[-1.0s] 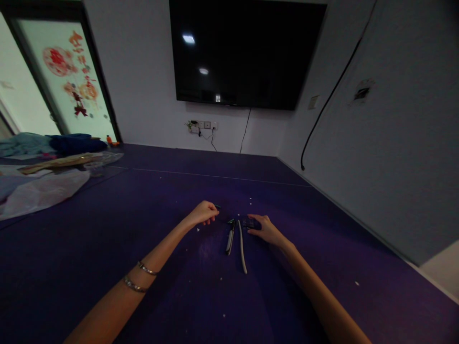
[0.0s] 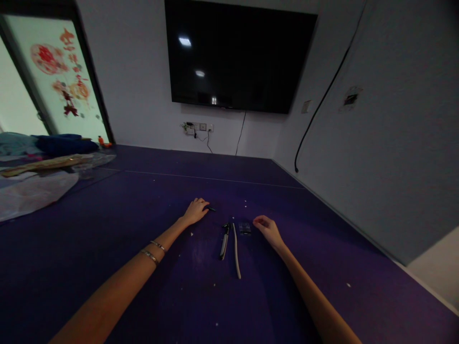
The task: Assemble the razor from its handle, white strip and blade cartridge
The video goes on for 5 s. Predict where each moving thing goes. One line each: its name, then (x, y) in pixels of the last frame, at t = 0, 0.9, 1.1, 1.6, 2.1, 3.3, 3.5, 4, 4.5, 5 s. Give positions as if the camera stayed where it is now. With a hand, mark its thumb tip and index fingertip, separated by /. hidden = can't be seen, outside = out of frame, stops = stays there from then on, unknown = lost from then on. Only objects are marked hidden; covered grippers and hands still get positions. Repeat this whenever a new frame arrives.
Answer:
small black blade cartridge: (212, 209) (215, 207) (221, 206) (238, 212) (241, 215) (247, 224) (247, 224) stops
left hand: (208, 210)/(210, 205) (212, 209)/(213, 209) (218, 208)/(219, 209) (234, 215)/(236, 215) (237, 215)/(239, 218) (243, 235)/(246, 218) (242, 234)/(247, 218) (243, 234)/(245, 227) (243, 235)/(243, 232) (243, 235)/(243, 232)
right hand: (255, 222)/(253, 222) (234, 245)/(238, 255) (232, 243)/(235, 254) (247, 218)/(243, 211) (247, 215)/(243, 215) (251, 225)/(248, 224) (250, 226)/(246, 224) stops

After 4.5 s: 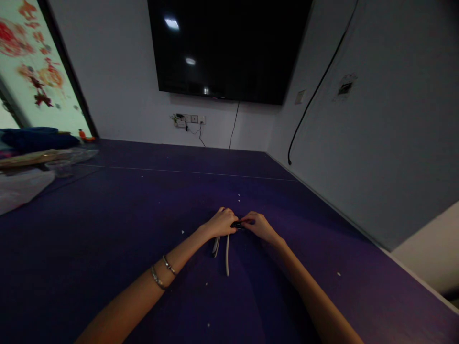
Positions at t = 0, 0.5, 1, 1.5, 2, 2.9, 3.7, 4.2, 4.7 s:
black and grey razor handle: (217, 244) (217, 244) (217, 244) (217, 244) (217, 244) (218, 237) (222, 220) (236, 219) (292, 238)
left hand: (236, 230)/(237, 227) (236, 229)/(237, 226) (237, 230)/(238, 224) (237, 231)/(237, 225) (237, 230)/(237, 226) (223, 244)/(214, 244) (222, 229)/(217, 232) (230, 231)/(223, 233) (235, 243)/(223, 246)
right hand: (243, 223)/(240, 222) (243, 222)/(240, 222) (241, 224)/(237, 223) (241, 225)/(238, 224) (249, 216)/(245, 217) (252, 218)/(248, 218) (233, 215)/(233, 213) (237, 218)/(237, 214) (290, 235)/(289, 239)

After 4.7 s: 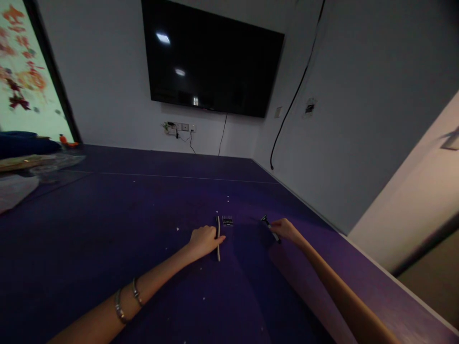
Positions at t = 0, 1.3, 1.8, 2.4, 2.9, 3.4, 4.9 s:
long white strip: (219, 238) (234, 237) (281, 226) (287, 237) stops
clear blade cartridge tray: (227, 221) (227, 221) (229, 223) (226, 222) (227, 222) (248, 238) (293, 232)
left hand: (224, 237)/(214, 241) (232, 243)/(229, 243) (233, 231)/(229, 231) (225, 226)/(226, 214) (225, 226)/(227, 213) (246, 244)/(250, 219) (215, 230)/(214, 221)
right hand: (271, 228)/(271, 232) (233, 230)/(235, 226) (277, 219)/(276, 216) (282, 230)/(280, 231) (281, 224)/(278, 226) (255, 249)/(248, 228) (301, 237)/(288, 221)

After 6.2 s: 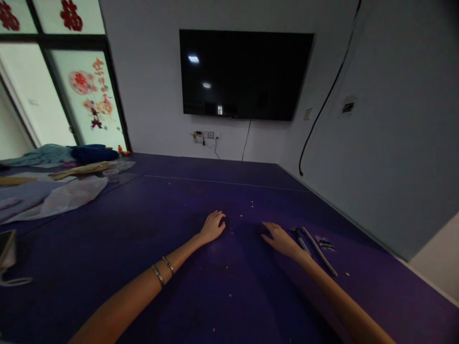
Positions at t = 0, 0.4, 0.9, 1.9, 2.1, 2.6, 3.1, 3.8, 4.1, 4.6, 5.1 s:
black and grey razor handle: (301, 242) (301, 242) (301, 242) (301, 242) (302, 241) (299, 237) (258, 222) (233, 226) (216, 222) stops
left hand: (223, 223)/(225, 218) (205, 222)/(205, 215) (204, 223)/(205, 216) (204, 222)/(205, 216) (204, 222)/(205, 215) (208, 220)/(209, 217) (255, 222)/(253, 232) (234, 219)/(232, 227) (218, 218)/(217, 222) (222, 223)/(217, 225) (221, 225)/(216, 230)
right hand: (264, 236)/(262, 224) (260, 238)/(259, 229) (260, 238)/(259, 229) (309, 242)/(307, 239) (306, 246)/(305, 247) (304, 245)/(302, 247) (264, 230)/(261, 233) (264, 235)/(264, 238) (298, 240)/(297, 246) (318, 247)/(318, 247) (315, 247)/(322, 255)

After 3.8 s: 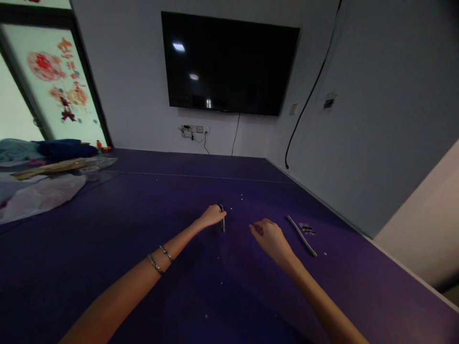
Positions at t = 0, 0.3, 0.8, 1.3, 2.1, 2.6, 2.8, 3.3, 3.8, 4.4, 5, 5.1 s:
black and grey razor handle: (223, 219) (207, 216) stops
long white strip: (302, 236) (302, 236) (300, 234) (300, 234) (238, 222) (224, 223) stops
clear blade cartridge tray: (307, 229) (307, 229) (307, 229) (307, 229) (307, 229) (307, 229) (307, 229) (307, 229) (309, 228) (309, 228) (249, 217) (243, 217)
left hand: (224, 213)/(222, 220) (208, 212)/(207, 216) (212, 217)/(207, 220) (211, 219)/(206, 224) (211, 218)/(207, 224) (211, 220)/(207, 224) (211, 220)/(207, 223) (199, 207)/(197, 210) (189, 208)/(187, 206) stops
right hand: (252, 225)/(252, 229) (283, 228)/(282, 234) (300, 233)/(300, 233) (298, 234)/(304, 240) (237, 220)/(241, 224) (223, 220)/(226, 223) (223, 221)/(226, 222) (261, 217)/(258, 213) (315, 233)/(305, 224) (314, 234)/(305, 225) (254, 224)/(249, 210) (247, 224)/(242, 210)

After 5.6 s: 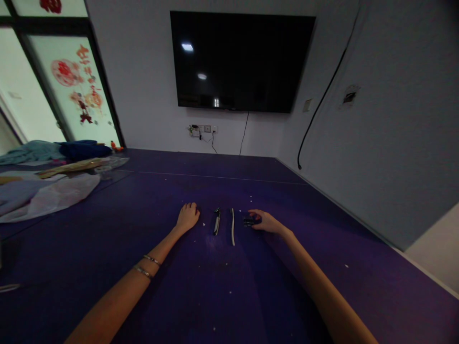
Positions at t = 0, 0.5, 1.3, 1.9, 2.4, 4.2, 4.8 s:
black and grey razor handle: (217, 222) (217, 222) (217, 222) (217, 222) (217, 222) (212, 207) (214, 199)
left hand: (198, 210)/(197, 208) (197, 211)/(197, 209) (197, 210)/(196, 207) (201, 206)/(202, 208) (223, 217)/(218, 218) (216, 199)/(214, 207) (215, 195)/(214, 205)
right hand: (254, 227)/(248, 212) (269, 221)/(264, 215) (275, 222)/(271, 216) stops

